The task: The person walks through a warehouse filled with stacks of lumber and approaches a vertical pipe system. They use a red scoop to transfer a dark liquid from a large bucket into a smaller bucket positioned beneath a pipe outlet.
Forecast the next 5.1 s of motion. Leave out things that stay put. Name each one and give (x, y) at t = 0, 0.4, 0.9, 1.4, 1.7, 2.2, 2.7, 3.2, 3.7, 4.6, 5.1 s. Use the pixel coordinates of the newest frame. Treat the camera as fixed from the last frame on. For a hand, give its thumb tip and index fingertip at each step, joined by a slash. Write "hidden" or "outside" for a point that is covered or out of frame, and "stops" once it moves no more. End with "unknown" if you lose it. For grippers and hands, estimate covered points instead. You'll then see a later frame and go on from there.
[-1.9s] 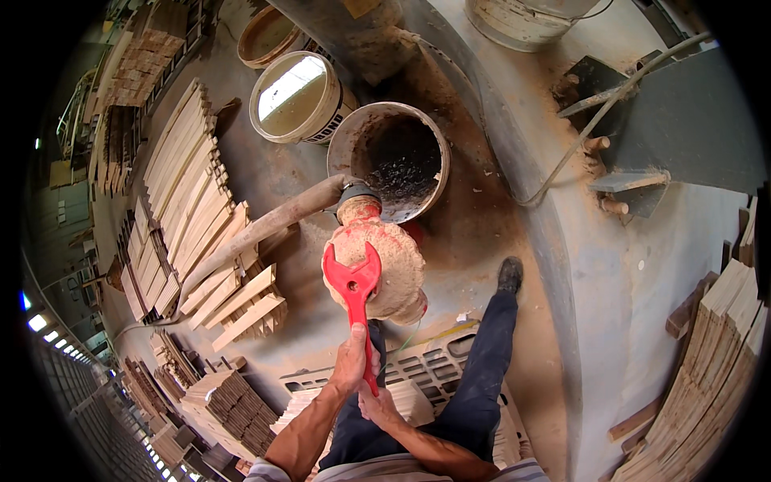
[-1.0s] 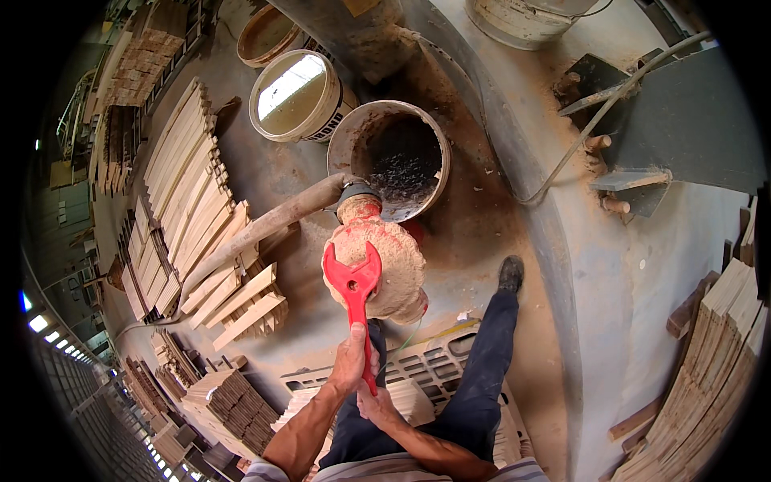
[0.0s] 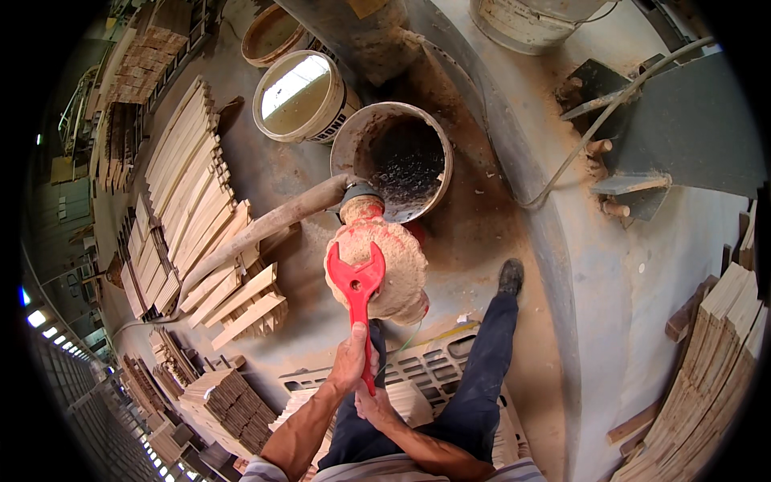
red wrench: (359, 308) (358, 308) (361, 305) (386, 306) (394, 307) (400, 303) (395, 291) (392, 304) (388, 305) (386, 301) (385, 308)
right hand: (357, 382)/(361, 400) (358, 381)/(358, 402) (359, 379)/(359, 389) (372, 377)/(376, 380) (385, 360)/(387, 374) (396, 345)/(398, 358) (396, 344)/(399, 354) (394, 357)/(400, 360) (388, 357)/(399, 351) stops

